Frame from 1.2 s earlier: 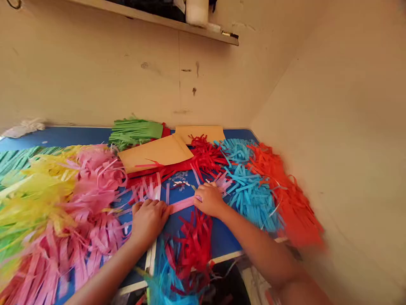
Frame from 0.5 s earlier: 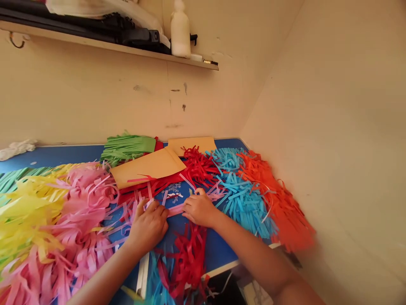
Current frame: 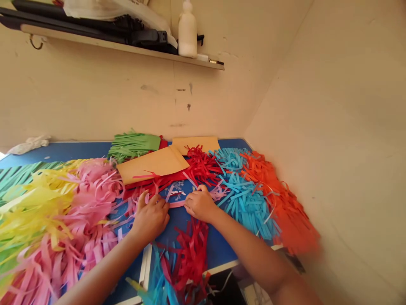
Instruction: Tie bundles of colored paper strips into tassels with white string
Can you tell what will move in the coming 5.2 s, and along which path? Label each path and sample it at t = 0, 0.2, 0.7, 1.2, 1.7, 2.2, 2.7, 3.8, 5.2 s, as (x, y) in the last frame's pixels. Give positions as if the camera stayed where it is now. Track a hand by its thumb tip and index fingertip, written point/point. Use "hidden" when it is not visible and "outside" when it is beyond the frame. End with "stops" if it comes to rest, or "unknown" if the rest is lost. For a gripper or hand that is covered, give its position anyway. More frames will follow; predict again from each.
pink paper strip tassel: (176, 204) (176, 205) (180, 210) (181, 209) (180, 206) (181, 210) (180, 210) (183, 209) (164, 269)
left hand: (166, 207)/(166, 208) (169, 207)/(169, 210) (165, 214)/(164, 217) (168, 210)/(164, 215) (176, 210)/(176, 209) (172, 213)/(179, 210) (164, 215)/(170, 213) (168, 215)/(176, 213) (143, 249)/(153, 242)
right hand: (185, 204)/(187, 206) (182, 206)/(183, 205) (192, 208)/(194, 207) (193, 203)/(196, 204) (186, 204)/(188, 207) (183, 206)/(184, 210) (191, 208)/(193, 207) (194, 205)/(192, 209) (148, 257)/(160, 255)

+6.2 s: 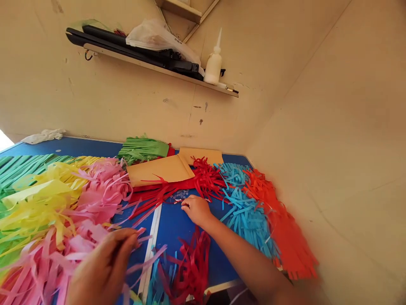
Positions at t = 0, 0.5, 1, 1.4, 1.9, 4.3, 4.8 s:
pink paper strip tassel: (171, 254) (170, 236) (180, 245) (183, 244) (181, 246) hidden hidden
white string: (259, 257) (259, 257) (259, 257) (259, 257) (259, 257) (258, 248) (262, 258)
right hand: (183, 206)/(181, 206) (174, 227)/(174, 229) (185, 235)/(182, 239) (192, 235)/(186, 238) (188, 239)/(186, 240) (271, 198)/(267, 197) (264, 195)/(260, 196)

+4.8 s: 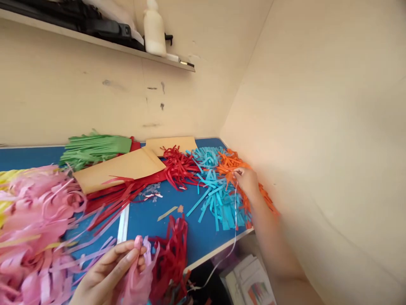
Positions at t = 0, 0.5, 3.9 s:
pink paper strip tassel: hidden (146, 280) (142, 294)
white string: (235, 230) (220, 261) (205, 251)
right hand: (234, 174)/(230, 176) (211, 206)/(208, 217) (189, 205)/(194, 185)

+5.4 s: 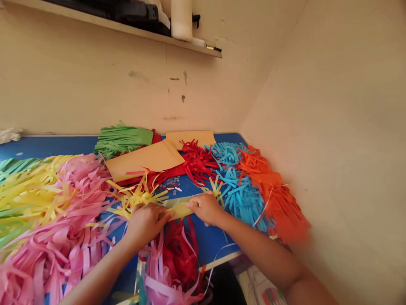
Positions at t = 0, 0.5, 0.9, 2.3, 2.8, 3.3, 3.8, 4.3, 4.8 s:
left hand: (171, 212)/(165, 220) (168, 203)/(161, 209) (171, 203)/(170, 202) (169, 201)/(160, 211) (174, 207)/(173, 208) (166, 209)/(169, 210) (167, 206)/(163, 210) (170, 207)/(176, 208) (174, 206)/(175, 208)
right hand: (187, 206)/(190, 212) (188, 202)/(189, 204) (191, 199)/(189, 197) (187, 199)/(192, 201) (186, 204)/(188, 205) (186, 203)/(186, 205) (193, 201)/(197, 203) (187, 204)/(189, 206) (180, 204)/(182, 205)

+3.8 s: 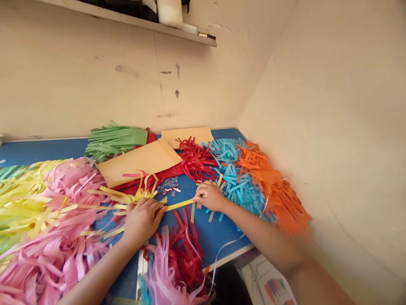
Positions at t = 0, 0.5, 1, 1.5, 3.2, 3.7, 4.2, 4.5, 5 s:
yellow paper strip tassel: (180, 204) (181, 203) (177, 202) (181, 206) outside outside (94, 292) (102, 275) (117, 276)
left hand: (166, 206)/(162, 211) (169, 208)/(175, 208) (174, 206)/(174, 207) (166, 212)/(167, 214) unknown
right hand: (193, 199)/(197, 201) (187, 203)/(189, 205) (179, 203)/(181, 204) (194, 201)/(195, 201) outside outside (172, 196)/(170, 197) (174, 197)/(172, 196) (169, 217)/(168, 218)

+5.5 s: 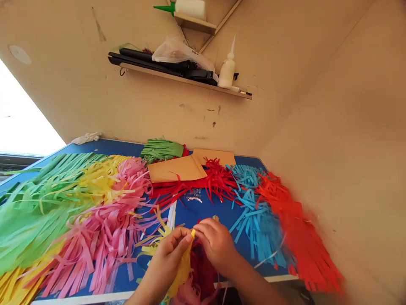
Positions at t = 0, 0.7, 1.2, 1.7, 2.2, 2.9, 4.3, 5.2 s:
yellow paper strip tassel: (174, 258) (168, 232) (170, 230) (169, 232) (172, 233) (177, 230) hidden outside
white string: (266, 258) (266, 258) (266, 258) (266, 258) (266, 258) (266, 258) (261, 262) outside
left hand: (197, 234)/(195, 244) (196, 234)/(199, 237) (196, 238)/(195, 238) (198, 242)/(199, 242) (200, 246)/(205, 241) (199, 246)/(206, 249) unknown
right hand: (197, 230)/(191, 231) (199, 234)/(198, 235) (201, 236)/(199, 239) (200, 241)/(199, 243) (202, 243)/(202, 247) (207, 241)/(206, 247) (295, 225)/(295, 232) (251, 274)/(236, 268)

